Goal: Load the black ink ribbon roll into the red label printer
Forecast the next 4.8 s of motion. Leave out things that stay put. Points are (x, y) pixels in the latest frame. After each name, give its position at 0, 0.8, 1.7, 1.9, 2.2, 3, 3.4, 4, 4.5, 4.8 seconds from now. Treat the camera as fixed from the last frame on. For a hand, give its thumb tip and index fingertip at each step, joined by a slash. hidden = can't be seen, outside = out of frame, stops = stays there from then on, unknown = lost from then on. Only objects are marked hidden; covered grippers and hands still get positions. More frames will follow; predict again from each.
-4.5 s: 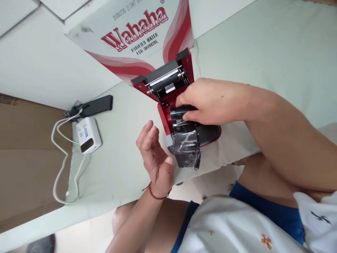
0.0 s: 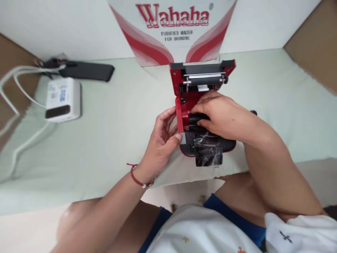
red label printer with black lid: (197, 109) (186, 120) (189, 120) (189, 119) (188, 120) (182, 119) (182, 118) (188, 115) (193, 114) (192, 117)
black ink ribbon roll, wide core hole: (199, 121) (225, 101) (224, 164) stops
black ink ribbon roll, narrow core hole: (253, 114) (253, 114) (250, 118) (264, 131) (210, 117) (198, 126) (198, 126) (199, 133) (215, 138) (217, 142)
left hand: (184, 134)/(179, 110) (182, 133)/(178, 113) (183, 131)/(178, 117) (183, 132)/(179, 117) (182, 132)/(179, 118) (182, 132)/(178, 118) (182, 132)/(180, 119) (182, 133)/(180, 119) (201, 162)/(213, 155) (202, 163)/(210, 158)
right hand: (200, 118)/(192, 120) (250, 107)/(244, 78) (240, 123)/(237, 115) (271, 137)/(255, 127) (221, 121)/(210, 105) (196, 118)/(189, 110) (191, 120)/(191, 119) (218, 78)/(207, 46) (222, 77)/(214, 67) (220, 121)/(215, 113)

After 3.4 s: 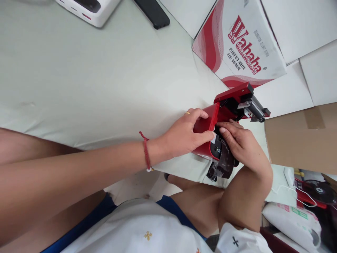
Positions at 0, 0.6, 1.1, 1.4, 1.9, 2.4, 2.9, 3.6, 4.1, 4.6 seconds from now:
red label printer with black lid: (218, 122) (221, 123) (221, 124) (220, 126) (226, 126) (222, 129) (220, 128) (217, 120) (220, 123) (225, 126)
black ink ribbon roll, narrow core hole: (222, 136) (224, 141) (228, 152) (230, 155) (235, 158) (235, 158) (227, 160) (223, 135) (259, 139) (240, 153)
left hand: (212, 133)/(210, 120) (211, 134)/(210, 121) (216, 165)/(226, 164) (218, 166)/(225, 165) (199, 134)/(227, 132) (213, 134)/(223, 107) (210, 134)/(221, 102) (213, 135)/(214, 116) (214, 135)/(211, 119) (212, 133)/(209, 121)
right hand: (219, 128)/(211, 126) (263, 117)/(270, 96) (270, 120)/(264, 109) (248, 144)/(240, 135) (243, 143)/(234, 140) (246, 137)/(238, 136) (239, 160)/(228, 155) (217, 131)/(211, 124) (256, 151)/(250, 134) (238, 148)/(235, 142)

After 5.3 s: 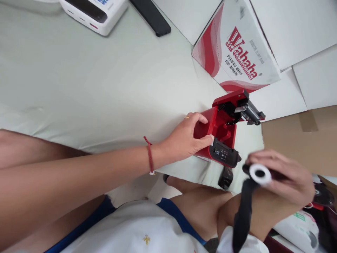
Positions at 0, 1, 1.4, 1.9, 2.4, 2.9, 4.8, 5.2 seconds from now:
black ink ribbon roll, wide core hole: hidden (228, 155) (228, 154) (230, 154) (230, 154) (223, 161) (270, 135) (223, 174)
left hand: (211, 137)/(207, 125) (216, 164)/(223, 165) (216, 164)/(224, 166) (210, 145)/(233, 139) (214, 138)/(221, 139) (218, 139)/(213, 111) (214, 140)/(209, 124) (214, 140)/(209, 124)

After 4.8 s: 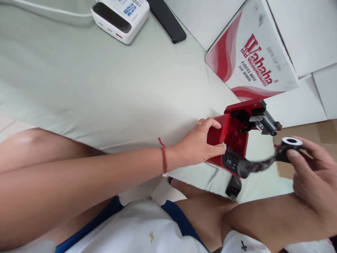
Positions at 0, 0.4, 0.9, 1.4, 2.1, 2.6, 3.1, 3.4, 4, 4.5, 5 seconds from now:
black ink ribbon roll, wide core hole: (289, 148) (234, 184) stops
black ink ribbon roll, narrow core hole: (233, 187) (233, 187) (248, 160) (263, 180) (231, 140) (235, 156) (235, 156) (235, 156) (235, 156) (239, 172) (235, 145)
left hand: (226, 148)/(221, 131) (226, 148)/(221, 131) (225, 148)/(221, 132) (224, 148)/(220, 132) (224, 147)/(220, 132) (223, 147)/(220, 135) (222, 141)/(220, 133) (228, 135)/(235, 132) (221, 146)/(235, 148) (224, 146)/(226, 113) (224, 148)/(227, 122)
right hand: (292, 152)/(290, 138) (240, 156)/(234, 152) (243, 163)/(239, 154) (260, 186)/(254, 175) (234, 142)/(228, 132) (293, 141)/(297, 126) unknown

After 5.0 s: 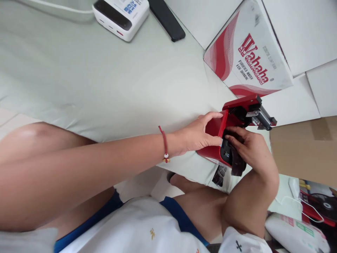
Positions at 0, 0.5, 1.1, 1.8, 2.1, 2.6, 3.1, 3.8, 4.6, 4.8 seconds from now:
red label printer with black lid: (226, 128) (227, 127) (232, 132) (230, 133) (230, 133) (227, 127) (227, 127) (228, 125) (231, 130) (233, 131)
black ink ribbon roll, wide core hole: hidden hidden (232, 175) (230, 177) (262, 193) (229, 134) (230, 141) (236, 161) stops
black ink ribbon roll, narrow core hole: (232, 139) (228, 133) (248, 157) (229, 178) stops
left hand: (221, 142)/(225, 118) (223, 142)/(220, 123) (222, 142)/(218, 125) (223, 141)/(219, 126) (223, 141)/(219, 125) (224, 141)/(218, 126) (222, 141)/(218, 126) (224, 161)/(229, 165) (227, 147)/(245, 141) (228, 137)/(237, 133)
right hand: (228, 134)/(222, 129) (231, 139)/(230, 132) (244, 158)/(243, 156) (228, 157)/(227, 152) (261, 191)/(249, 178) (233, 138)/(231, 128) (230, 137)/(224, 128) (272, 128)/(279, 111) (247, 149)/(238, 142) (246, 148)/(238, 142)

